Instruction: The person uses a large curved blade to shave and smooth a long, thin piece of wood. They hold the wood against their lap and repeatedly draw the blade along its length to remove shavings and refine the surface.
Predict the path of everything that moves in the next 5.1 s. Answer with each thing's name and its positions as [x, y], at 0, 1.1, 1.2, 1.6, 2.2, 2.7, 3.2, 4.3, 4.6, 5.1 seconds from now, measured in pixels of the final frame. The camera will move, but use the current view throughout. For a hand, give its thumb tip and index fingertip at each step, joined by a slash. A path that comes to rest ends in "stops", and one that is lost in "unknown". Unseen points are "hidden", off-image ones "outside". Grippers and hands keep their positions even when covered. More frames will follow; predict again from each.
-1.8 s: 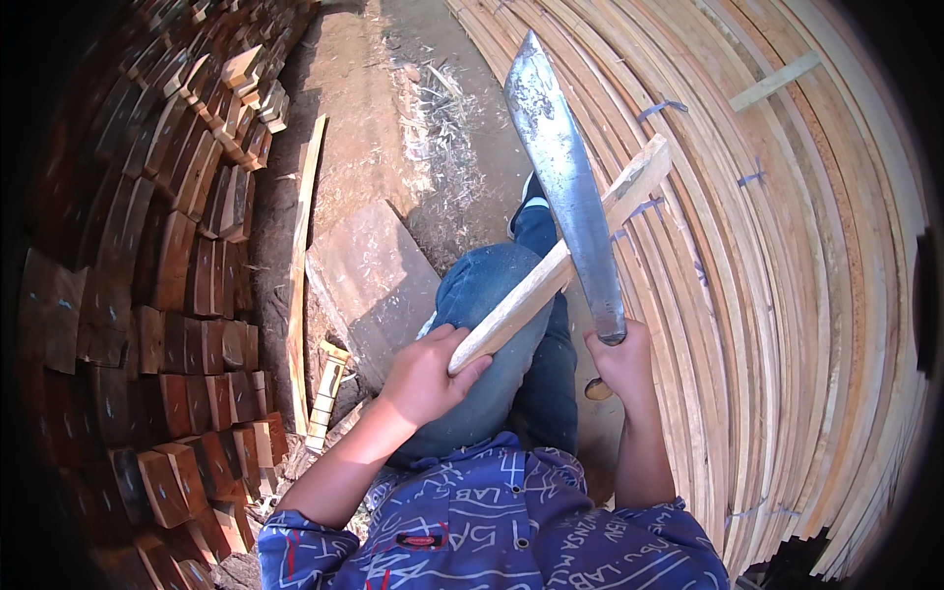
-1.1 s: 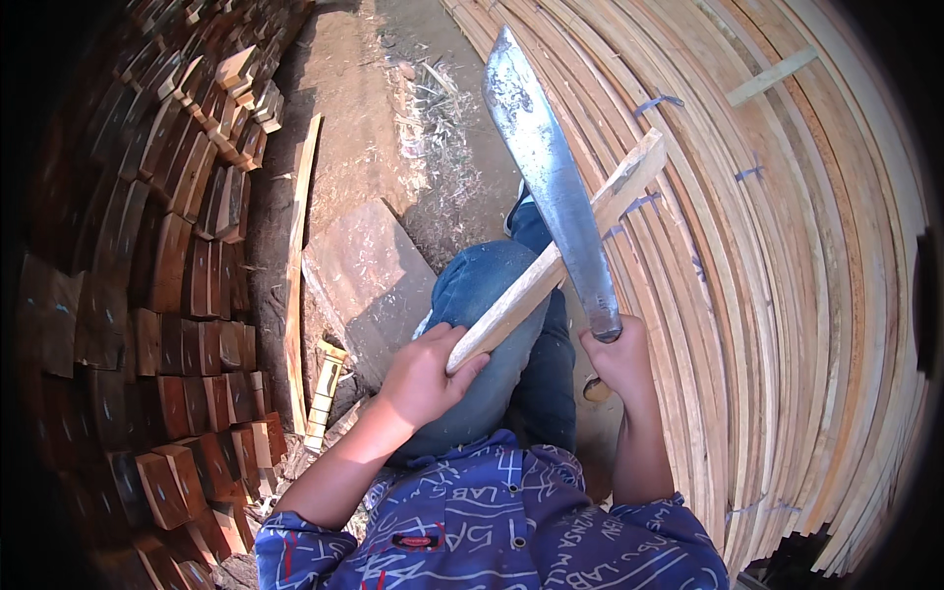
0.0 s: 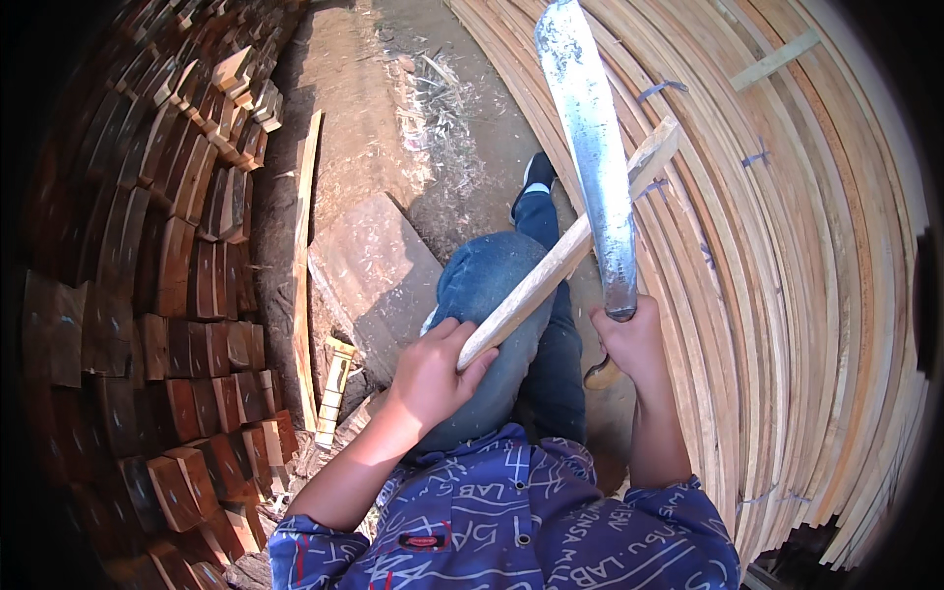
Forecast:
large curved machete: [605, 180] [627, 181] [577, 190] [503, 249] [630, 177] [575, 184] [604, 173] [654, 138] [490, 224] [572, 180]
right hand: [593, 312]/[598, 312] [611, 311]/[620, 325] [612, 314]/[621, 327] [594, 338]/[604, 338] [599, 313]/[608, 321] [569, 326]/[583, 337] [575, 314]/[587, 328] [608, 281]/[619, 299] [563, 335]/[575, 332] [577, 327]/[585, 330]

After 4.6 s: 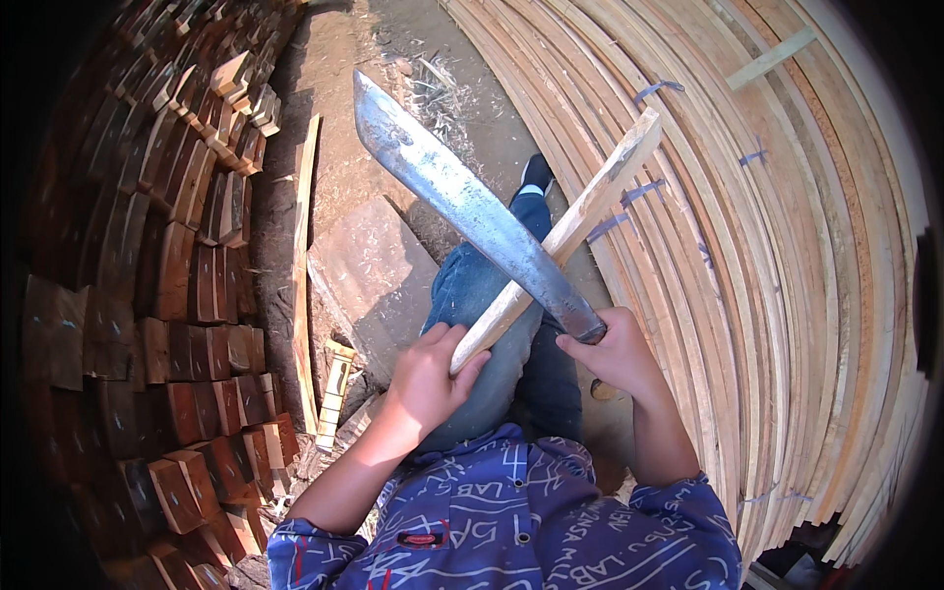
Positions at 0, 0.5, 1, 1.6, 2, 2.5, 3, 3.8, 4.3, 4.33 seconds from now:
large curved machete: [490, 226] [571, 182] [484, 197] [483, 280] [453, 261] [450, 270] [474, 260] [624, 122] [536, 267] [535, 272]
long pale wooden plank: [534, 274] [544, 283] [508, 275] [491, 285] [481, 283] [471, 282] [461, 285] [439, 274] stops
left hand: [482, 356]/[466, 341] [478, 365]/[470, 355] [448, 378]/[442, 347] [461, 382]/[421, 341] [463, 379]/[429, 336] [454, 375]/[422, 342] [452, 376]/[414, 340] [437, 372]/[400, 339] stops
right hand: [562, 337]/[575, 334] [576, 329]/[584, 332] [578, 326]/[589, 318] [593, 311]/[601, 304] [574, 280]/[587, 273] [568, 288]/[580, 276] [593, 278]/[603, 260] [647, 224]/[656, 222] [540, 334]/[546, 339] [538, 340]/[544, 346]

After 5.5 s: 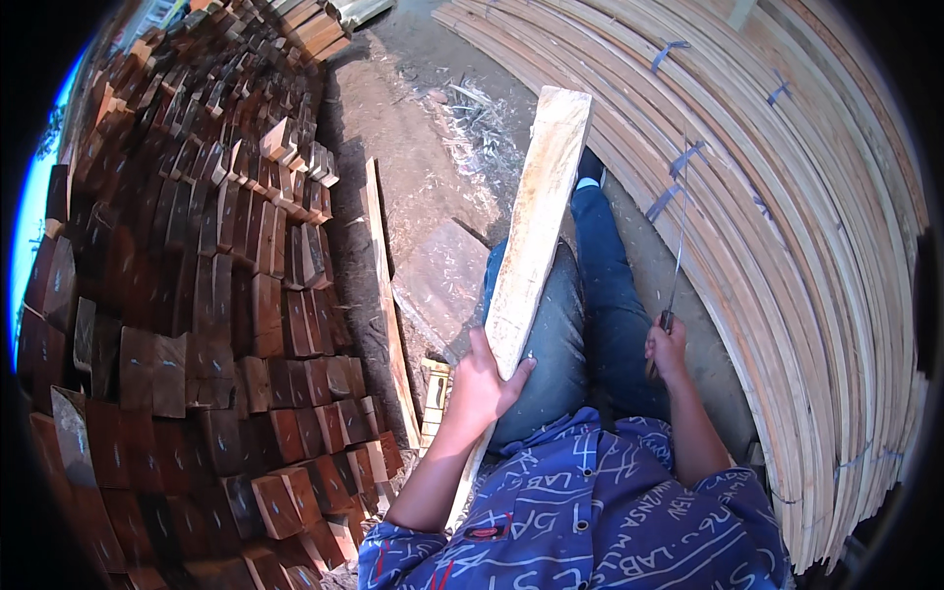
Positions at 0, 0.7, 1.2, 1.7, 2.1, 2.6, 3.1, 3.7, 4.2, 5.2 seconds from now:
large curved machete: [679, 254] [505, 281] [649, 102] [649, 136] [521, 278] [596, 128] [509, 268] [600, 114] [504, 168] [479, 207]
long pale wooden plank: [524, 280] [541, 279] [538, 270] [546, 277] [538, 273] [525, 266] [516, 270] [520, 270] [504, 267] [510, 267]
right hand: [650, 328]/[653, 328] [625, 286]/[631, 275] [709, 213]/[723, 219] [672, 261]/[689, 280] [643, 287]/[649, 276] [694, 230]/[697, 221] [630, 267]/[634, 256] [652, 244]/[659, 231] [602, 257]/[613, 250] [595, 249]/[601, 239]

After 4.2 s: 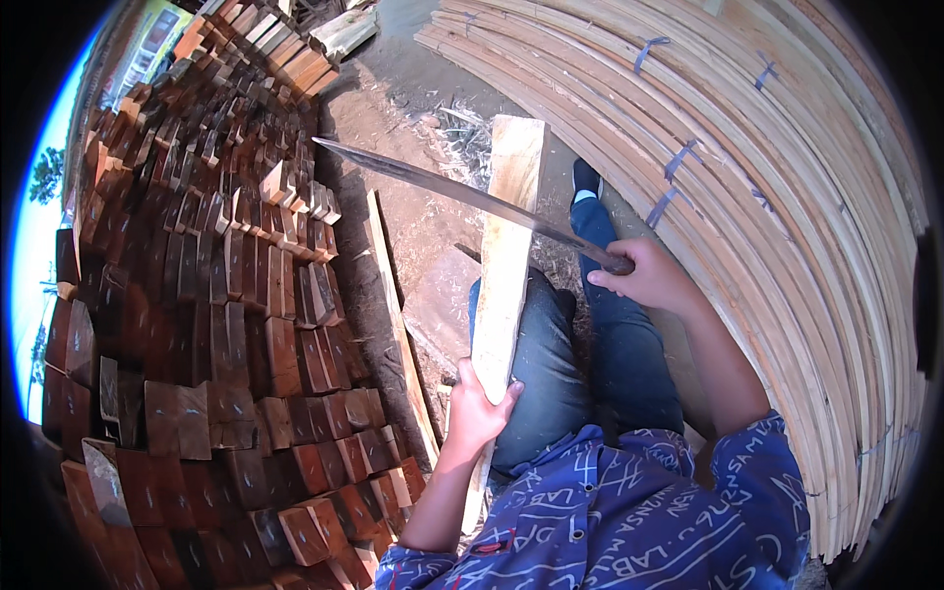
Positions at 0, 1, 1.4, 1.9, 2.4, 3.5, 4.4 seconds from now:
large curved machete: [487, 204] [466, 247] [491, 182] [534, 164] [523, 249] [531, 236] [548, 183]
long pale wooden plank: [500, 299] [505, 299] [509, 299] [509, 300] [508, 297] [513, 294] [517, 289]
right hand: [593, 281]/[605, 272] [583, 276]/[590, 263] [596, 265]/[608, 258] [621, 272]/[630, 265] [631, 298]/[637, 290] [626, 311]/[633, 304] [616, 299]/[623, 293]

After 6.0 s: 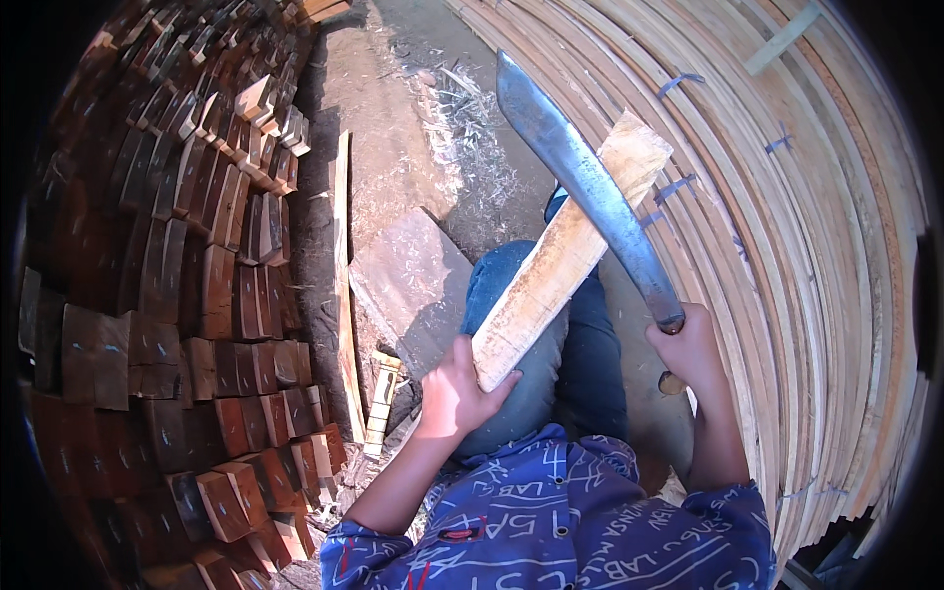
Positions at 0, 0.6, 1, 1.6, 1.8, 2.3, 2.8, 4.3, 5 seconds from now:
large curved machete: [602, 199] [655, 198] [628, 207] [623, 222] [615, 219] [621, 226] [620, 237] [632, 194] [559, 243]
long pale wooden plank: [543, 283] [550, 287] [550, 290] [551, 286] [544, 283] [537, 285] [531, 281] [577, 229] [558, 222]
left hand: [513, 375]/[470, 352] [520, 370]/[480, 347] [522, 374]/[480, 341] [480, 417]/[445, 367] [480, 424]/[442, 379] [449, 448]/[405, 404] [443, 448]/[420, 418] [466, 357]/[456, 365] [452, 358]/[445, 361]
right hand: [655, 326]/[661, 330] [655, 338]/[665, 349] [648, 351]/[656, 357] [635, 354]/[643, 360] [629, 354]/[639, 359] [624, 356]/[634, 364] [626, 364]/[634, 364] [685, 308]/[697, 309] [676, 298]/[683, 294]

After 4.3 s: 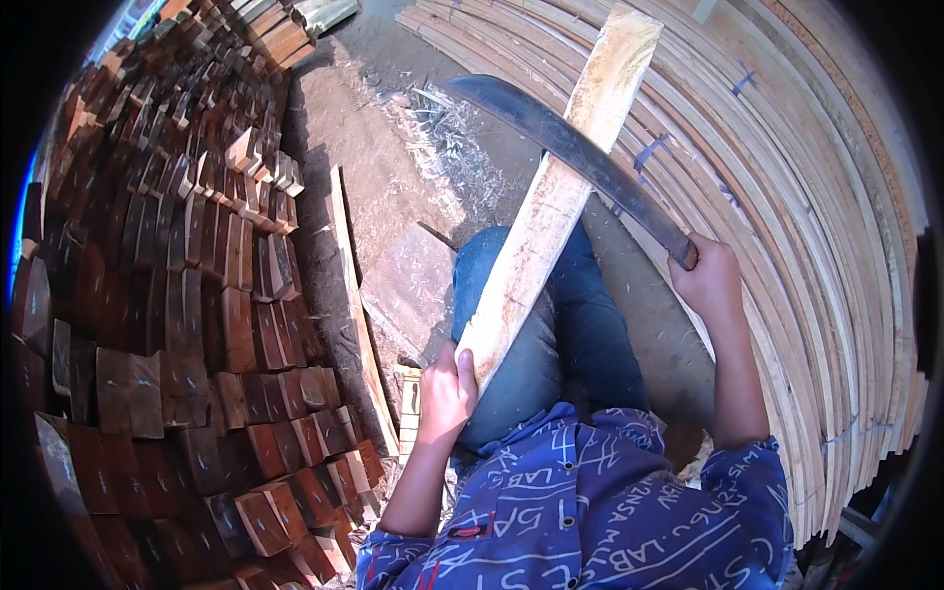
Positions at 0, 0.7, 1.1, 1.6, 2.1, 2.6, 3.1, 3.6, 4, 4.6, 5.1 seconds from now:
large curved machete: [593, 165] [535, 228] [548, 175] [492, 220] [526, 202] [574, 139] [591, 156] [537, 122] [467, 256] [553, 174] [527, 231]
right hand: [671, 264]/[684, 262] [661, 256]/[667, 251] [635, 276]/[646, 275] [578, 311]/[589, 306] [594, 286]/[604, 285] [613, 264]/[625, 272] [586, 292]/[603, 297] [601, 241]/[616, 235] [581, 290]/[587, 281] [593, 280]/[602, 277] [602, 306]/[613, 302]

